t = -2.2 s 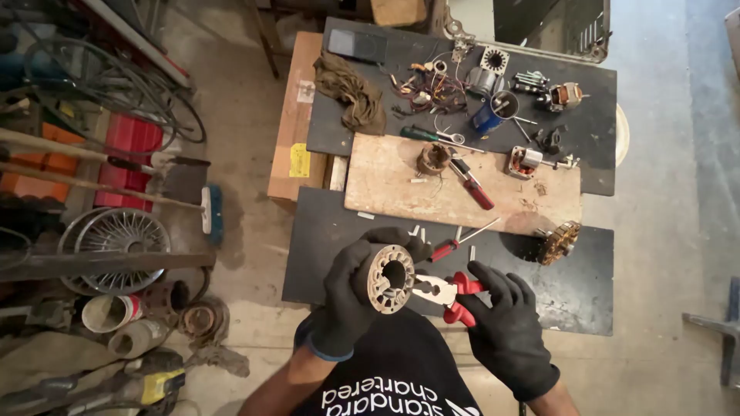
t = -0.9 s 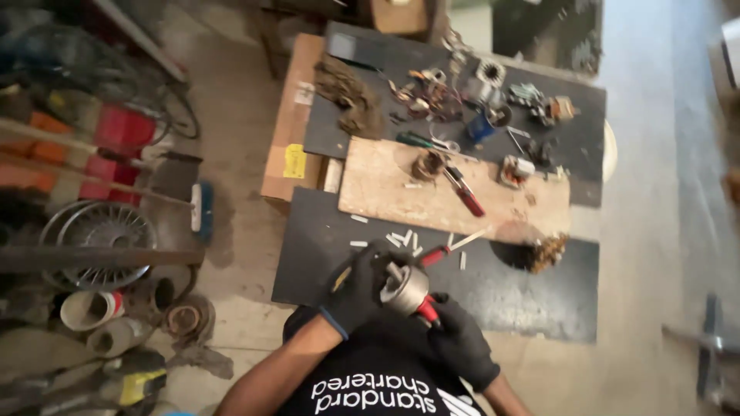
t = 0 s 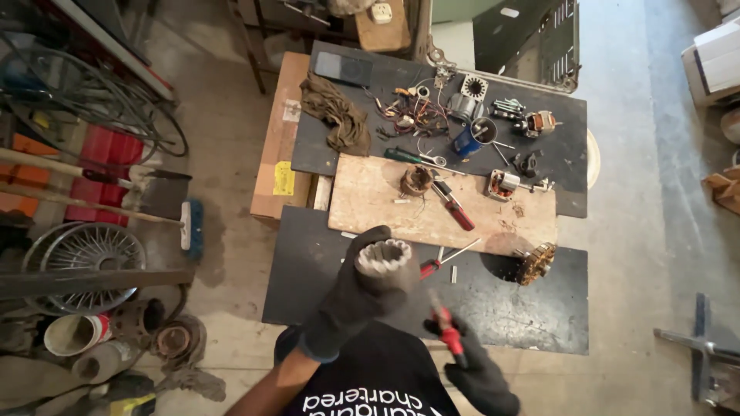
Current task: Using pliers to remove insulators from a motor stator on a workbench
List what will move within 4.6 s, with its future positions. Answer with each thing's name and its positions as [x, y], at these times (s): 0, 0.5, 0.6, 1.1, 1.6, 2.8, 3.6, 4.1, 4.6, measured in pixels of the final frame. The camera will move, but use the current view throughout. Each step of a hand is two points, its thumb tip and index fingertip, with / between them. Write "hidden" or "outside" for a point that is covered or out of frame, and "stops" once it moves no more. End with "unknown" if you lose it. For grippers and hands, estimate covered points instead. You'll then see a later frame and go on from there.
round slotted metal motor stator: [385, 266] [401, 285] [401, 283] [399, 279] [400, 279] [391, 275] [396, 278] [398, 279] [402, 280]
red-handled combination pliers: [446, 327] [464, 313] [463, 313] [467, 319] [457, 322] [446, 303] [442, 317] [443, 327] [438, 336]
small white insulator strip: hidden hidden hidden hidden hidden [440, 255] [444, 280] stops
left hand: [402, 302]/[383, 233] [411, 311]/[387, 246] [413, 308]/[387, 247] [403, 289]/[394, 252] [393, 283]/[403, 256] [401, 295]/[381, 243] [402, 290]/[393, 255] [403, 292]/[397, 258] [398, 287]/[404, 261]
right hand: [442, 368]/[448, 316] [497, 323]/[469, 306] [493, 319]/[471, 313] [483, 331]/[477, 311] [466, 345]/[467, 317] [450, 342]/[435, 301] [460, 343]/[431, 321] [466, 353]/[434, 323] [461, 377]/[433, 356]

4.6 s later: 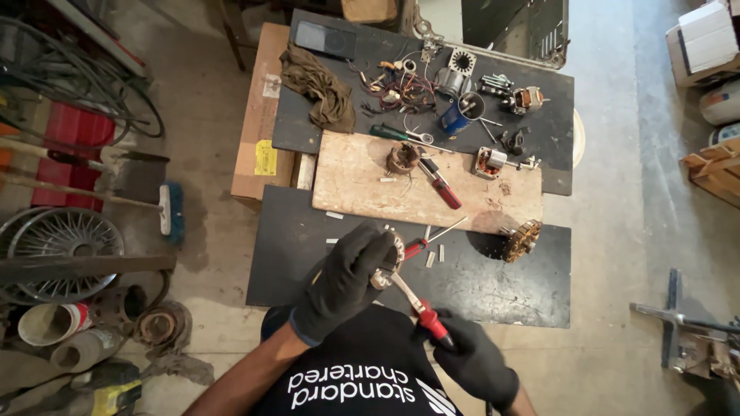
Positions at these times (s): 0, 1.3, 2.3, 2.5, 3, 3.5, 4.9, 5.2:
round slotted metal motor stator: [387, 258] [375, 251] [366, 250] [372, 241] [379, 250] [371, 241] [371, 245] [349, 266]
red-handled combination pliers: [424, 314] [419, 294] [464, 266] [456, 284] [411, 313] [408, 312] [410, 295] [451, 270]
left hand: [384, 266]/[388, 239] [375, 254]/[372, 223] [364, 225]/[367, 228] [357, 248]/[364, 231] [360, 235]/[393, 241] [343, 231]/[374, 219] [380, 252]/[379, 228] [335, 258]/[344, 247]
right hand: [447, 354]/[419, 334] [444, 329]/[418, 288] [455, 310]/[447, 276] [448, 325]/[440, 296] [429, 363]/[385, 324] [421, 356]/[401, 309] [415, 301]/[406, 286] [459, 312]/[437, 272]

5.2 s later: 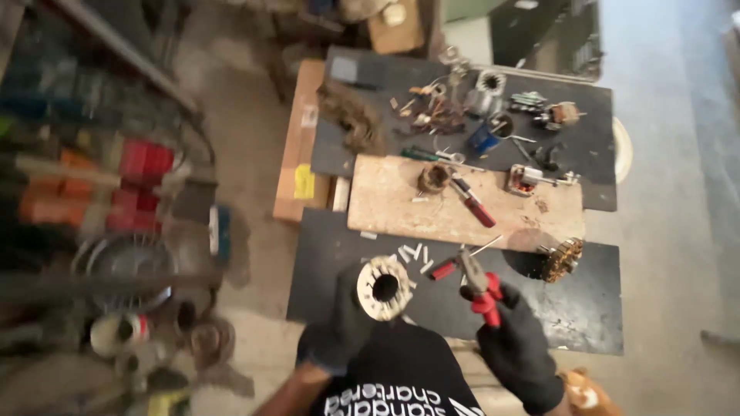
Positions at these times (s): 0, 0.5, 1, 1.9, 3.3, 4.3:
round slotted metal motor stator: [383, 288] [352, 298] [348, 307] [366, 286] [369, 286] [400, 298]
red-handled combination pliers: [484, 292] [429, 351] [433, 356] [417, 348] [429, 316] [474, 302]
left hand: [370, 281]/[378, 269] [319, 309]/[364, 259] [328, 317]/[356, 269] [378, 289]/[386, 262] [345, 289]/[363, 251] [399, 294]/[409, 281]
right hand: [495, 336]/[471, 294] [465, 389]/[441, 395] [489, 385]/[471, 390] [460, 397]/[429, 366] [438, 331]/[429, 308] [480, 331]/[455, 300]

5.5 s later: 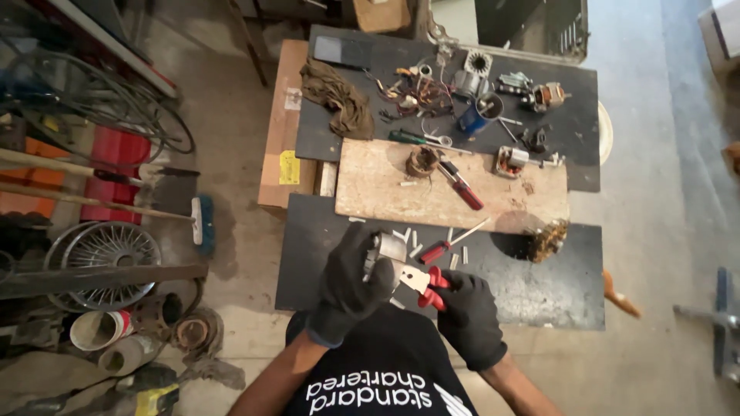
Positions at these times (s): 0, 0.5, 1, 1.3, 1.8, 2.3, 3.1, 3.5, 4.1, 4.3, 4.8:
round slotted metal motor stator: [386, 257] [388, 263] [386, 261] [397, 267] [383, 263] [384, 270] [409, 284] [417, 278] [418, 280] [404, 278] [358, 267]
red-handled combination pliers: [429, 287] [444, 290] [430, 303] [430, 299] [419, 299] [433, 303] [455, 298] [478, 293] [476, 317] [459, 315] [398, 312]
left hand: [384, 254]/[392, 243] [372, 268]/[368, 243] [366, 249]/[389, 236] [395, 256]/[404, 242] [384, 256]/[396, 243] [358, 252]/[368, 245] [396, 250]/[405, 278] [402, 271]/[393, 250] [409, 270]/[423, 256] [398, 271]/[406, 255] [357, 261]/[369, 246]
right hand: [438, 301]/[436, 283] [451, 308]/[435, 290] [440, 324]/[423, 298] [442, 312]/[442, 286] [434, 330]/[416, 321] [453, 325]/[437, 300] [471, 298]/[469, 285] [485, 326]/[469, 305] [525, 349]/[491, 354] [505, 357]/[481, 357] [422, 354]/[402, 347]

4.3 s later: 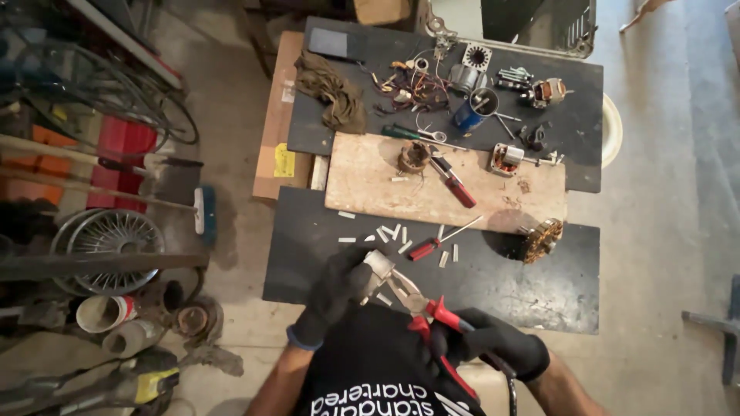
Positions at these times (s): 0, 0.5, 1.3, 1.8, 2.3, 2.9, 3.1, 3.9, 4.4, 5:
round slotted metal motor stator: [375, 274] [326, 262] [347, 281] [398, 278] [415, 267] [424, 265] [420, 267] [419, 267] [429, 271] [434, 289]
red-handled combination pliers: [425, 313] [373, 307] [479, 276] stops
red-handled screwdriver: [442, 240] [442, 240] [442, 240] [442, 240] [464, 249] [449, 337] [447, 328] [451, 292] [466, 318] [449, 329]
left hand: [368, 266]/[379, 250] [325, 256]/[340, 241] [354, 285]/[356, 272] [410, 274]/[398, 257] [431, 262]/[416, 258] [425, 280]/[433, 251] [418, 281]/[428, 251] [410, 282]/[431, 252] [430, 292]/[441, 259] [445, 305]/[460, 285]
right hand: [463, 357]/[441, 356] [387, 351]/[369, 343] [467, 284]/[478, 281] [419, 229]/[427, 238] [449, 268]/[452, 270] [447, 354]/[446, 353] [446, 341]/[448, 333] [450, 301]/[453, 299] [472, 323]/[465, 322] [447, 344]/[448, 332]

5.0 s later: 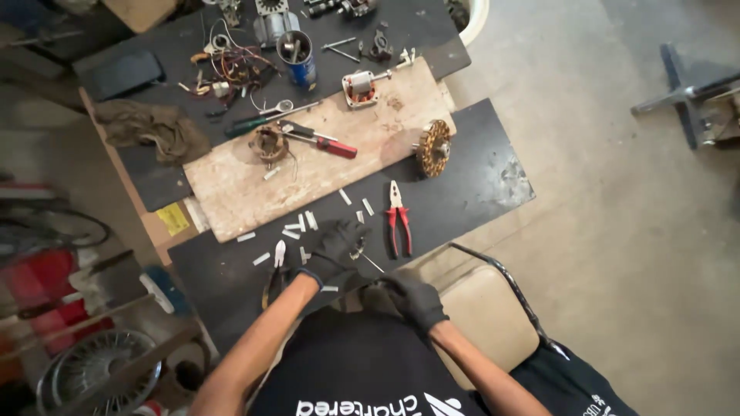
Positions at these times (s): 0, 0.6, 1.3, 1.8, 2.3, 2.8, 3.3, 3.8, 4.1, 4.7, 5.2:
round slotted metal motor stator: [354, 244] [352, 237] [341, 234] [327, 232] [326, 229] [319, 228] [303, 232] [302, 235] [311, 225] [280, 242] [237, 304]
red-handled screwdriver: [383, 273] [382, 249] [378, 259] [404, 267] [376, 258] [351, 229] [352, 227] [352, 227] [357, 228] [374, 242] [358, 287]
left hand: [372, 252]/[375, 226] [367, 253]/[370, 223] [349, 246]/[347, 216] [336, 245]/[329, 209] [341, 236]/[329, 239] [317, 233]/[311, 238] [291, 235]/[301, 235] [290, 237]/[283, 233] [326, 232]/[309, 224] [259, 240]/[295, 219] [183, 276]/[252, 261]
right hand: [389, 286]/[388, 273] [382, 256]/[377, 248] [378, 263]/[376, 256] [404, 279]/[407, 267] [379, 267]/[381, 253] [356, 243]/[356, 223] [301, 257]/[295, 213] [329, 233]/[343, 213] [343, 240]/[360, 237] [389, 264]/[382, 236] [412, 314]/[374, 285]

